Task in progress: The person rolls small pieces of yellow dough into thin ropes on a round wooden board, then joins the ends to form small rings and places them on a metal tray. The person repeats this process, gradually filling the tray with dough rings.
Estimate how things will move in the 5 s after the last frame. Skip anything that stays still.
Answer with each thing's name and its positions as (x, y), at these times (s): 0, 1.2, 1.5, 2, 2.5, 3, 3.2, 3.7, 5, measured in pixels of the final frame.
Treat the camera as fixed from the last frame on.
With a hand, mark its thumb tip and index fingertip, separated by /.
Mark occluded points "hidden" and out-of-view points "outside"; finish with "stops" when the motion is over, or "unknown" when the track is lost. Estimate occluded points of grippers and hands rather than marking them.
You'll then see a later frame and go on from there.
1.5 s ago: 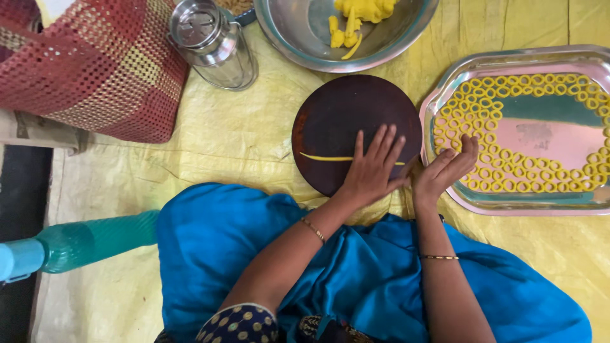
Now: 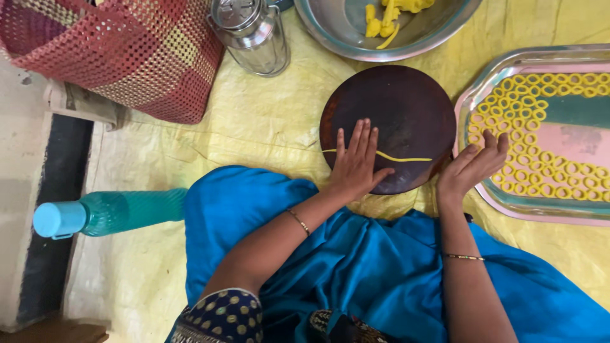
long yellow dough rope: (380, 154) (384, 139) (384, 139) (383, 135) stops
left hand: (394, 170)/(372, 126) (329, 144)/(317, 119) (338, 141)/(329, 119) (349, 146)/(339, 121) (356, 147)/(345, 113) (342, 137)/(330, 119) (336, 133)/(320, 109) (339, 138)/(334, 122) (354, 144)/(339, 116)
right hand: (473, 145)/(488, 133) (446, 156)/(459, 139) (419, 170)/(437, 150) (404, 174)/(423, 155) (403, 173)/(421, 152) stops

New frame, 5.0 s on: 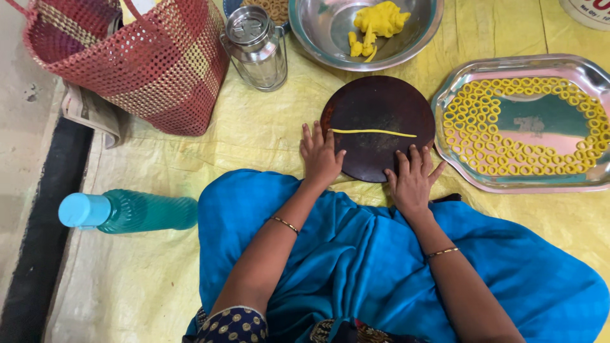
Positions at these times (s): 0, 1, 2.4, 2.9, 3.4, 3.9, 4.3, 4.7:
long yellow dough rope: (373, 131) (368, 134) (372, 120) (371, 143) (373, 128) (375, 147) (374, 142) (373, 133)
left hand: (344, 152)/(330, 130) (350, 159)/(331, 130) (363, 107)/(350, 83) (365, 176)/(360, 138) (372, 119)/(359, 92) (377, 174)/(369, 137) (378, 151)/(363, 117) (380, 128)/(367, 97)
right hand: (386, 170)/(399, 153) (384, 172)/(395, 154) (397, 163)/(412, 148) (405, 159)/(422, 145) (406, 156)/(423, 143) (410, 155)/(428, 143) (415, 153)/(433, 142) (416, 154)/(433, 142)

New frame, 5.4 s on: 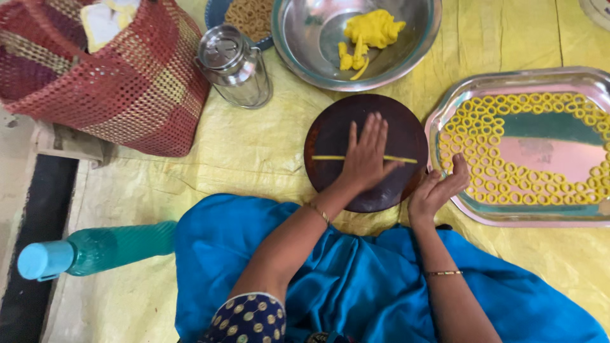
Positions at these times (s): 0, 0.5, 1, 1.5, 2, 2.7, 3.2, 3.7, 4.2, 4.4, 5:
long yellow dough rope: (364, 157) (362, 152) (370, 155) (376, 167) (373, 175) (370, 167) (370, 172) (365, 152) (363, 175) (363, 172) (371, 161)
left hand: (402, 160)/(382, 120) (410, 161)/(406, 155) (376, 134)/(359, 108) (377, 162)/(363, 126) (370, 173)/(350, 136) (368, 172)/(359, 130) (361, 220)/(346, 177) (355, 176)/(335, 138) (348, 194)/(324, 157) (354, 173)/(335, 137) (354, 158)/(348, 122)
right hand: (436, 169)/(457, 156) (437, 169)/(448, 156) (434, 169)/(452, 157) (431, 169)/(450, 156) (429, 168)/(448, 155) (426, 170)/(447, 155) stops

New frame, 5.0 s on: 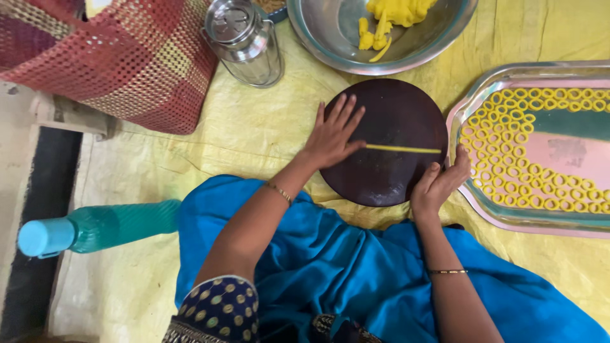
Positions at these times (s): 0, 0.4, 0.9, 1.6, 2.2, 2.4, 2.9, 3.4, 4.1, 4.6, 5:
long yellow dough rope: (381, 148) (376, 162) (377, 133) (369, 160) (374, 158) (375, 165) (367, 143) (372, 166) (382, 145) (377, 159) (365, 156)
left hand: (364, 144)/(360, 106) (380, 184)/(372, 140) (391, 112)/(374, 77) (409, 166)/(395, 123) (416, 168)/(412, 125) (413, 194)/(412, 142) (436, 128)/(423, 87) (436, 192)/(433, 144) (469, 140)/(458, 96) (406, 166)/(390, 119) (326, 144)/(307, 118)
right hand: (435, 162)/(460, 148) (435, 166)/(461, 151) (439, 164)/(463, 150) (446, 167)/(470, 153) (446, 167)/(471, 154) (459, 169)/(482, 157) (475, 171)/(493, 162) (502, 173)/(518, 163) (507, 174)/(525, 164) (502, 155)/(534, 151) (404, 163)/(436, 137)

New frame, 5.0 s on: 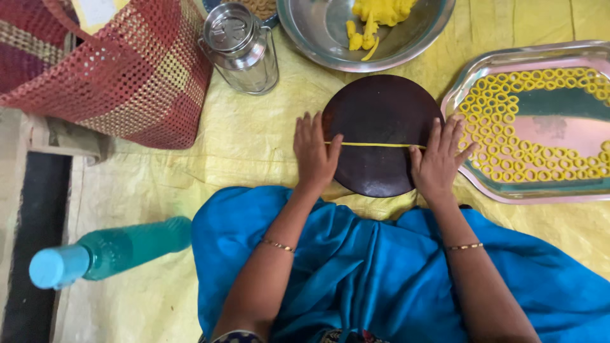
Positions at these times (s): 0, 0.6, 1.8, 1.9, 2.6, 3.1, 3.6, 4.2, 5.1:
long yellow dough rope: (376, 145) (375, 149) (373, 142) (371, 145) (387, 152) (402, 152) (399, 149) (391, 148) (374, 147)
short yellow dough strip: hidden hidden hidden hidden hidden (355, 132) (343, 131) (362, 107) (376, 103)
left hand: (339, 136)/(317, 112) (337, 132)/(316, 110) (344, 138)/(335, 121) (352, 145)/(347, 127) (362, 154)/(362, 143) (358, 135)/(355, 133) (339, 117)/(346, 117) (336, 120)/(331, 113) (332, 118)/(329, 110)
right hand: (412, 147)/(439, 121) (404, 134)/(418, 104) (374, 149)/(375, 137) (374, 149)/(377, 143) (369, 153)/(370, 144) (373, 147)/(371, 141) (359, 144)/(362, 130) (377, 104)/(377, 94) (348, 145)/(347, 142)

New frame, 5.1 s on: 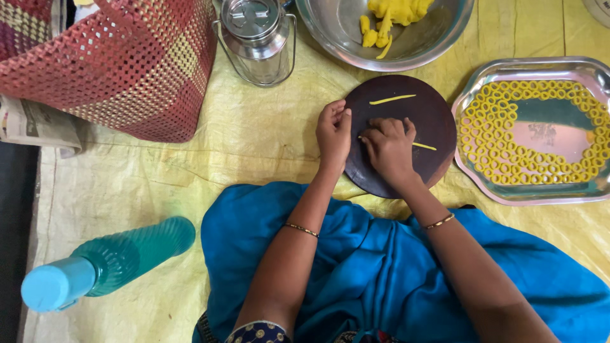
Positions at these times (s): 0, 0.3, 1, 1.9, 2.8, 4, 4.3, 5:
long yellow dough rope: (400, 142) (394, 142) (397, 147) (397, 147) (395, 146) (391, 159) (392, 161) (381, 151)
right hand: (365, 140)/(365, 136) (384, 138)/(386, 138) (432, 134)/(451, 117) (462, 137)/(486, 119) (396, 138)/(412, 106) (378, 163)/(397, 128) (367, 169)/(384, 135) (366, 157)/(378, 120)

